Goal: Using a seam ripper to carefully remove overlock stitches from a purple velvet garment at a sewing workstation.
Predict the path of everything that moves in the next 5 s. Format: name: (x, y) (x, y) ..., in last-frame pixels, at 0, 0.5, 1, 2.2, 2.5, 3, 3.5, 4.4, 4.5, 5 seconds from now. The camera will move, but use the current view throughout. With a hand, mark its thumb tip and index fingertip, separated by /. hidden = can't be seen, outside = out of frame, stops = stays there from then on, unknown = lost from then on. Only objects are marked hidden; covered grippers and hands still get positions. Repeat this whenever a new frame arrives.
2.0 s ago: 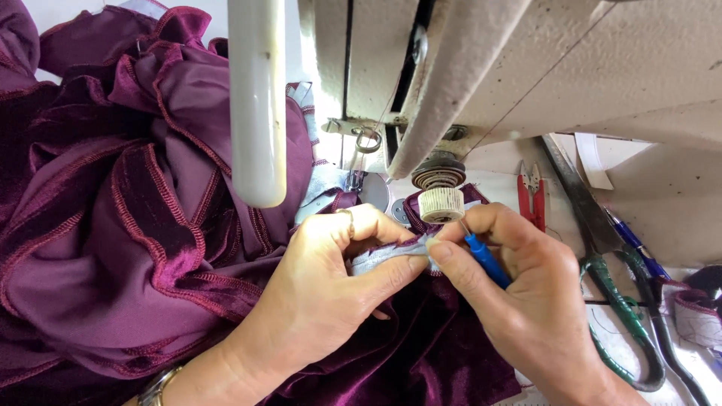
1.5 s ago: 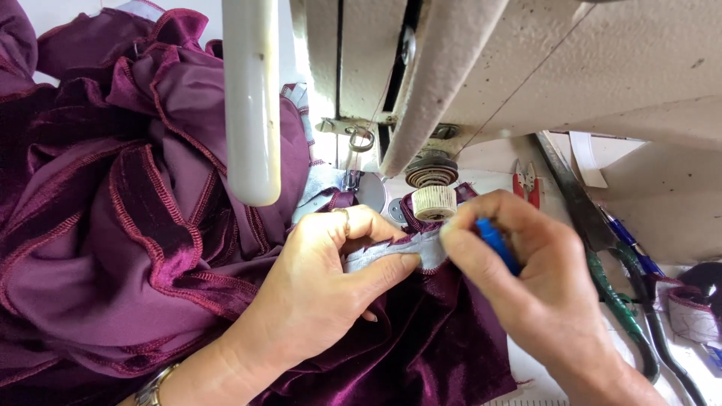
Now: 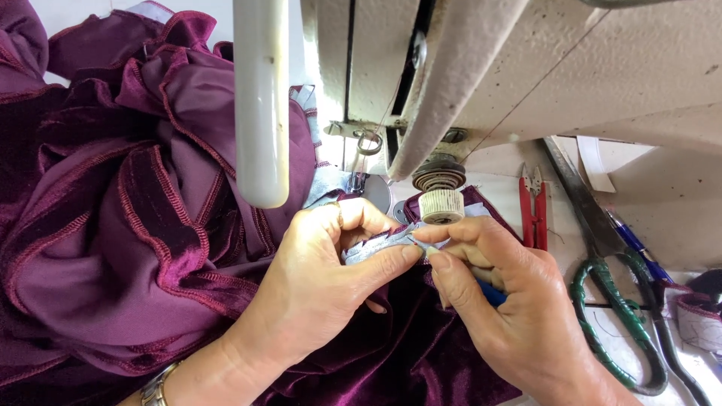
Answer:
blue-handled seam ripper: (482, 286) (477, 283) (478, 287) (487, 288) (491, 277) (496, 259) (521, 246) (484, 261) (481, 262) (521, 253)
purple velvet garment: (212, 237) (213, 237) (213, 237) (213, 237) (213, 237) (213, 238) (214, 240) (215, 240) (214, 240) (143, 250)
left hand: (420, 246)/(400, 256) (390, 234)/(392, 264) (388, 239)/(391, 266) (432, 251)/(428, 267) (427, 262)/(414, 281) (419, 254)/(410, 267) (400, 260)/(414, 255) (421, 263)/(411, 267) (421, 266)/(413, 266) (356, 263)/(343, 269)
right hand: (441, 261)/(422, 238) (440, 261)/(427, 244) (438, 263)/(426, 246) (445, 253)/(442, 253) (456, 242)/(434, 257) (439, 262)/(445, 251) (473, 234)/(479, 240) (439, 255)/(444, 263) (440, 254)/(445, 263) (477, 245)/(490, 262)

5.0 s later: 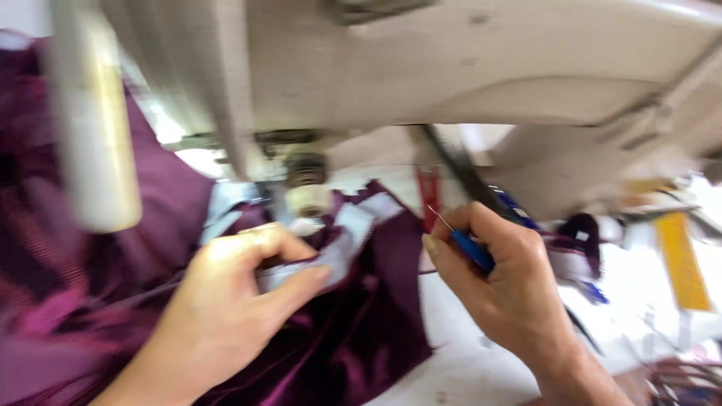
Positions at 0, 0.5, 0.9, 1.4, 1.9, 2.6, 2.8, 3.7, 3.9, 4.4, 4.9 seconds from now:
blue-handled seam ripper: (467, 245) (579, 245) (475, 263) (454, 273) (459, 269) (436, 275) (435, 275) (439, 282) (439, 281) (435, 280) (429, 280)
purple velvet garment: (118, 276) (58, 308) (154, 259) (177, 261) stops
left hand: (324, 270)/(314, 277) (249, 289)/(259, 278) (359, 249)/(356, 261) (362, 251)/(371, 255) (359, 241)/(359, 258) (358, 248)/(375, 253) (356, 248)/(376, 250) (347, 238)/(347, 266) (345, 238)/(345, 270) (344, 243)/(345, 270) (345, 248)/(346, 272)
right hand: (430, 242)/(442, 255) (542, 230)/(544, 241) (420, 230)/(390, 240) (408, 251)/(384, 244) (414, 252)/(395, 237) (393, 260)/(378, 241) (393, 260)/(377, 242) (397, 257)/(372, 240) (396, 256)/(374, 242) (394, 261)/(374, 244) (391, 264)/(377, 244)

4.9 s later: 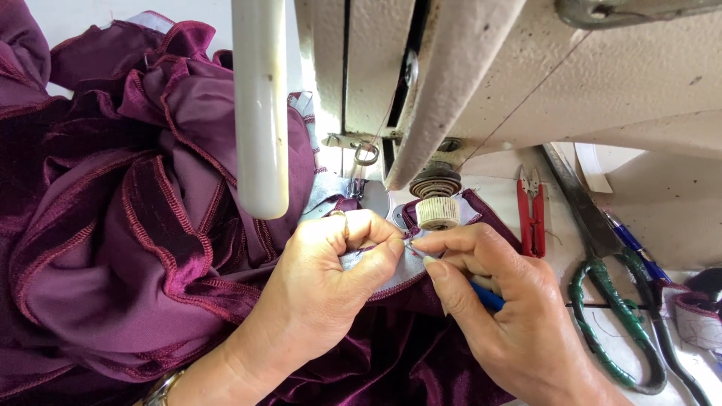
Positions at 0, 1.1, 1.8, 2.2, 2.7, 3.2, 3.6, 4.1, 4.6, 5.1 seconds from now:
left hand: (389, 249)/(389, 276) (406, 242)/(392, 279) (410, 248)/(400, 264) (403, 249)/(411, 254) (403, 251)/(405, 265) (408, 251)/(405, 267) (398, 238)/(402, 269) (394, 240)/(399, 269) (396, 233)/(396, 267) (394, 237)/(392, 271)
right hand: (436, 269)/(422, 248) (435, 263)/(432, 256) (441, 260)/(413, 238) (442, 266)/(408, 234) (438, 270)/(409, 237) (437, 269)/(415, 239) (436, 267)/(415, 237) (434, 267)/(413, 237) (432, 270)/(412, 234) (427, 269)/(409, 239)

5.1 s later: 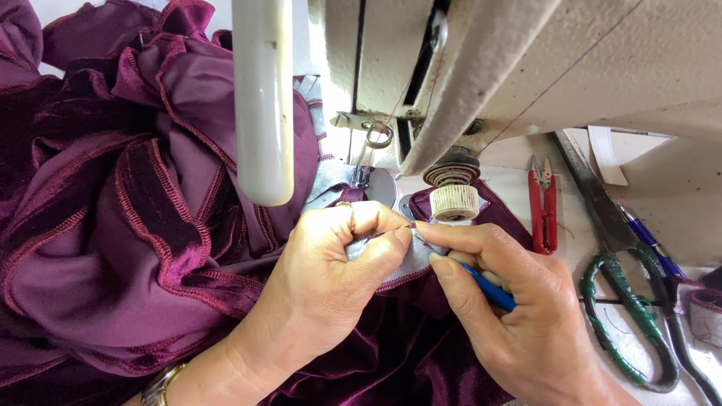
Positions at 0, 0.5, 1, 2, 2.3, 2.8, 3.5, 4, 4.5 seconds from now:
blue-handled seam ripper: (484, 286) (484, 288) (491, 278) (503, 259) (492, 264) (494, 254) (516, 247) (509, 292) (512, 295)
left hand: (404, 231)/(402, 267) (399, 238)/(392, 271) (435, 251)/(438, 262) (417, 258)/(427, 262) (417, 266)/(419, 259) (406, 257)/(413, 238) (408, 236)/(399, 249) (414, 230)/(402, 255) (417, 241)/(410, 250)
right hand: (438, 265)/(420, 233) (441, 268)/(424, 239) (454, 253)/(425, 226) (457, 244)/(438, 210) (443, 256)/(439, 246) (444, 242)/(449, 253) (481, 224)/(469, 212) (456, 259)/(424, 230) (460, 260)/(427, 233)

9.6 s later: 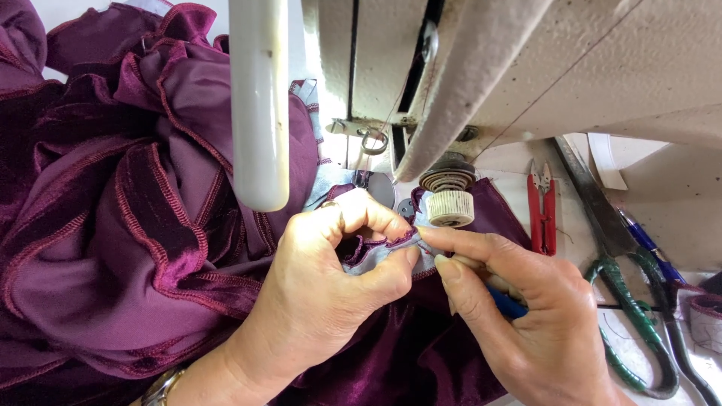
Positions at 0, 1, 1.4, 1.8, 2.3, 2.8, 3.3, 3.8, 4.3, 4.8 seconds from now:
blue-handled seam ripper: (500, 300) (493, 300) (496, 301) (499, 301) (498, 300) (502, 302) (500, 271) (489, 272) (501, 308) (473, 304)
purple velvet garment: (212, 235) (212, 235) (210, 235) (212, 236) (212, 236) (212, 236) (207, 235) (210, 244) stops
left hand: (410, 252)/(406, 247) (405, 233)/(401, 261) (401, 231)/(404, 258) (402, 234)/(406, 257) (401, 238)/(403, 261) (401, 237)/(404, 251) (413, 241)/(407, 259) (383, 244)/(390, 241) (380, 243)/(375, 260) (379, 241)/(364, 267)
right hand: (446, 268)/(423, 239) (440, 263)/(425, 243) (444, 269)/(423, 239) (444, 266)/(424, 239) (446, 267)/(426, 240) (448, 267)/(424, 238) (458, 253)/(451, 220) (445, 260)/(438, 243) (449, 271)/(420, 250) (425, 285)/(430, 253)

